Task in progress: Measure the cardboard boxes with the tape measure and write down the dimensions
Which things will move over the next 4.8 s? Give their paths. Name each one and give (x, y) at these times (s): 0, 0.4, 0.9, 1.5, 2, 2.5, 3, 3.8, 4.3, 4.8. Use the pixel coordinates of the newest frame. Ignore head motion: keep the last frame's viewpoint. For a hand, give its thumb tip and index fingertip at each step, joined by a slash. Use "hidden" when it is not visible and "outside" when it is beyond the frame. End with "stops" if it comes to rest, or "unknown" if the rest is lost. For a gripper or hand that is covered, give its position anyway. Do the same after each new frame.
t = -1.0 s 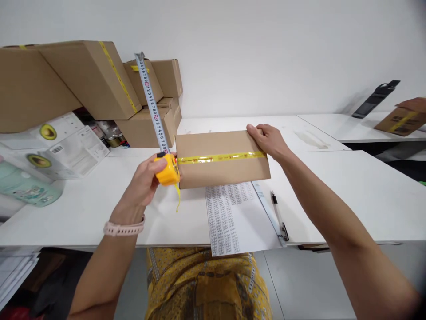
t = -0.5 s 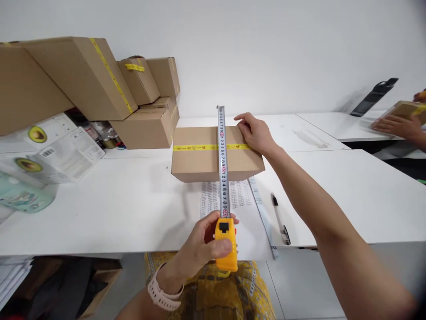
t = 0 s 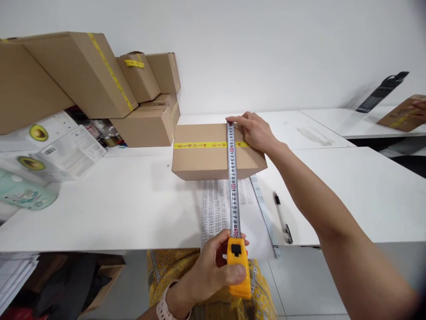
cardboard box with yellow tape: (218, 151) (218, 152) (218, 153) (216, 149) (216, 149) (216, 149) (216, 146) (224, 173) (219, 162) (213, 162)
yellow tape measure: (238, 267) (249, 271) (244, 287) (239, 307) (243, 297) (227, 275) (219, 267) (178, 238) (188, 217) (166, 159)
left hand: (250, 276)/(246, 245) (263, 289)/(251, 255) (252, 319)/(245, 262) outside/(243, 287) outside/(234, 249) (235, 293)/(218, 239) (226, 279)/(211, 237) (176, 238)/(175, 202) (196, 216)/(192, 192) (198, 172)/(168, 122)
right hand: (239, 125)/(227, 121) (239, 125)/(227, 124) (237, 128)/(233, 127) (268, 92)/(251, 105) (272, 189)/(268, 188) (228, 150)/(229, 124) (224, 123)/(228, 116) (269, 169)/(268, 146) (258, 172)/(256, 154) (262, 165)/(263, 160)

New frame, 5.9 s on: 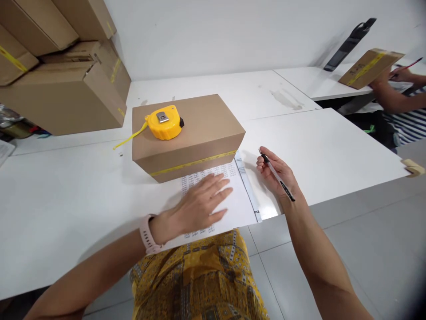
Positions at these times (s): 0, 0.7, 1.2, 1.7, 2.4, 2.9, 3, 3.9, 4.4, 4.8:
black and clear pen: (277, 176) (257, 172) (259, 167) stops
left hand: (223, 206)/(230, 187) (240, 226)/(237, 193) stops
right hand: (265, 159)/(259, 150) (226, 171)/(230, 174) (229, 168)/(238, 174) stops

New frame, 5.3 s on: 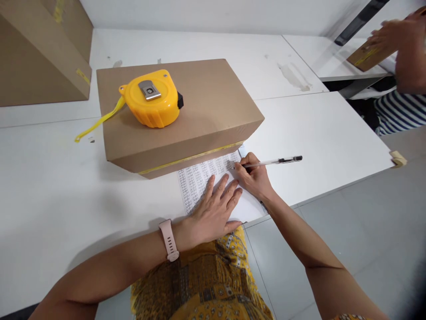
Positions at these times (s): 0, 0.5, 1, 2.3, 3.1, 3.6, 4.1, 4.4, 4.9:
yellow tape measure: (152, 99) (152, 99) (152, 99) (152, 99) (154, 94) (219, 185) outside (3, 118) (50, 115)
black and clear pen: (268, 163) (269, 162) (269, 162) (282, 168) (252, 165) (254, 168) (257, 173) stops
right hand: (235, 164)/(242, 170) (236, 165)/(243, 170) (236, 164)/(243, 170) (258, 151)/(257, 151) (268, 156)/(263, 143) (328, 169)/(238, 183) (288, 58)/(283, 88) (244, 82)/(246, 96) (229, 78)/(230, 98)

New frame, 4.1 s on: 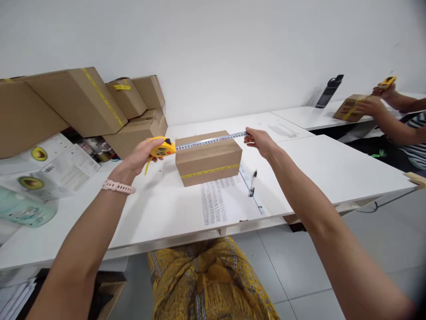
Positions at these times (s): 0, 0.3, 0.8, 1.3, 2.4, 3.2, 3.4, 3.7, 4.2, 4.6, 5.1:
cardboard box with yellow tape: (208, 158) (208, 158) (208, 158) (208, 158) (208, 158) (205, 149) (203, 146) (201, 142) stops
yellow tape measure: (162, 148) (156, 154) (163, 154) (166, 157) (229, 198) (164, 163) (190, 186) (210, 202) stops
left hand: (167, 142)/(168, 146) (160, 144)/(161, 150) (166, 143)/(168, 150) (171, 155)/(174, 153) (226, 185)/(229, 186) (168, 157)/(168, 155) (191, 178)/(190, 171) (212, 195)/(212, 190) (216, 197)/(214, 194) (214, 192)/(214, 192) (213, 193)/(213, 193)
right hand: (243, 129)/(244, 138) (235, 138)/(237, 143) (227, 137)/(230, 145) (231, 130)/(232, 138) (213, 116)/(212, 125) (220, 125)/(224, 131) (217, 122)/(218, 129) (215, 120)/(209, 118) (211, 121)/(203, 121) stops

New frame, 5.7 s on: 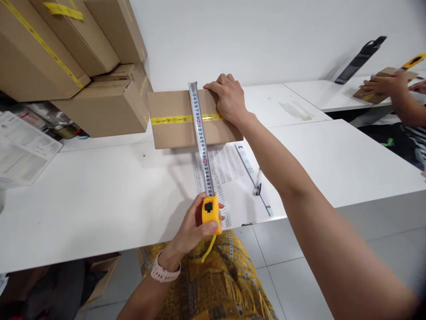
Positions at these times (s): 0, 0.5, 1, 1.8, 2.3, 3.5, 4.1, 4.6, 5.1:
cardboard box with yellow tape: (194, 119) (192, 140) (191, 135) stops
yellow tape measure: (211, 216) (210, 224) (220, 260) (206, 187) (202, 187) stops
black and clear pen: (258, 181) (258, 181) (258, 181) (263, 179) (278, 162) (274, 168) stops
left hand: (219, 222)/(215, 199) (221, 239)/(213, 209) (225, 282)/(223, 230) (206, 193)/(207, 174) (259, 215)/(252, 190) stops
right hand: (208, 89)/(205, 88) (220, 147)/(207, 136) (292, 142)/(287, 129) (261, 169)/(257, 165) (263, 157)/(260, 167) (246, 170)/(252, 174) stops

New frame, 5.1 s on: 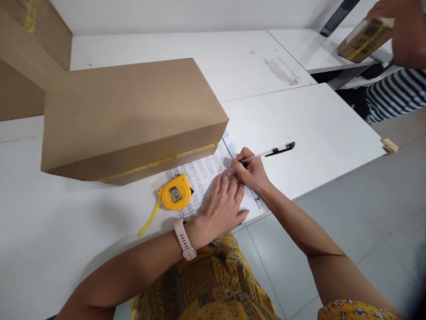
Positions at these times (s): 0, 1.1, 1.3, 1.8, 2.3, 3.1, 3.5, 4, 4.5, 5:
black and clear pen: (264, 154) (265, 154) (265, 155) (265, 153) (265, 152) (266, 152) (266, 151) (266, 152) (264, 160) (234, 153)
left hand: (247, 208)/(240, 181) (247, 209)/(240, 181) (247, 209)/(240, 181) (247, 209)/(240, 181) (248, 209)/(240, 181) (247, 209)/(240, 181) (248, 209)/(241, 180) (247, 209)/(241, 181) (246, 208)/(240, 181) (201, 198)/(194, 182)
right hand: (231, 161)/(239, 164) (232, 161)/(240, 164) (232, 160)/(240, 164) (233, 160)/(240, 164) (234, 161)/(240, 164) (234, 160)/(242, 164) (234, 159)/(241, 163) (235, 159)/(242, 163) (256, 145)/(251, 143) (261, 149)/(254, 132)

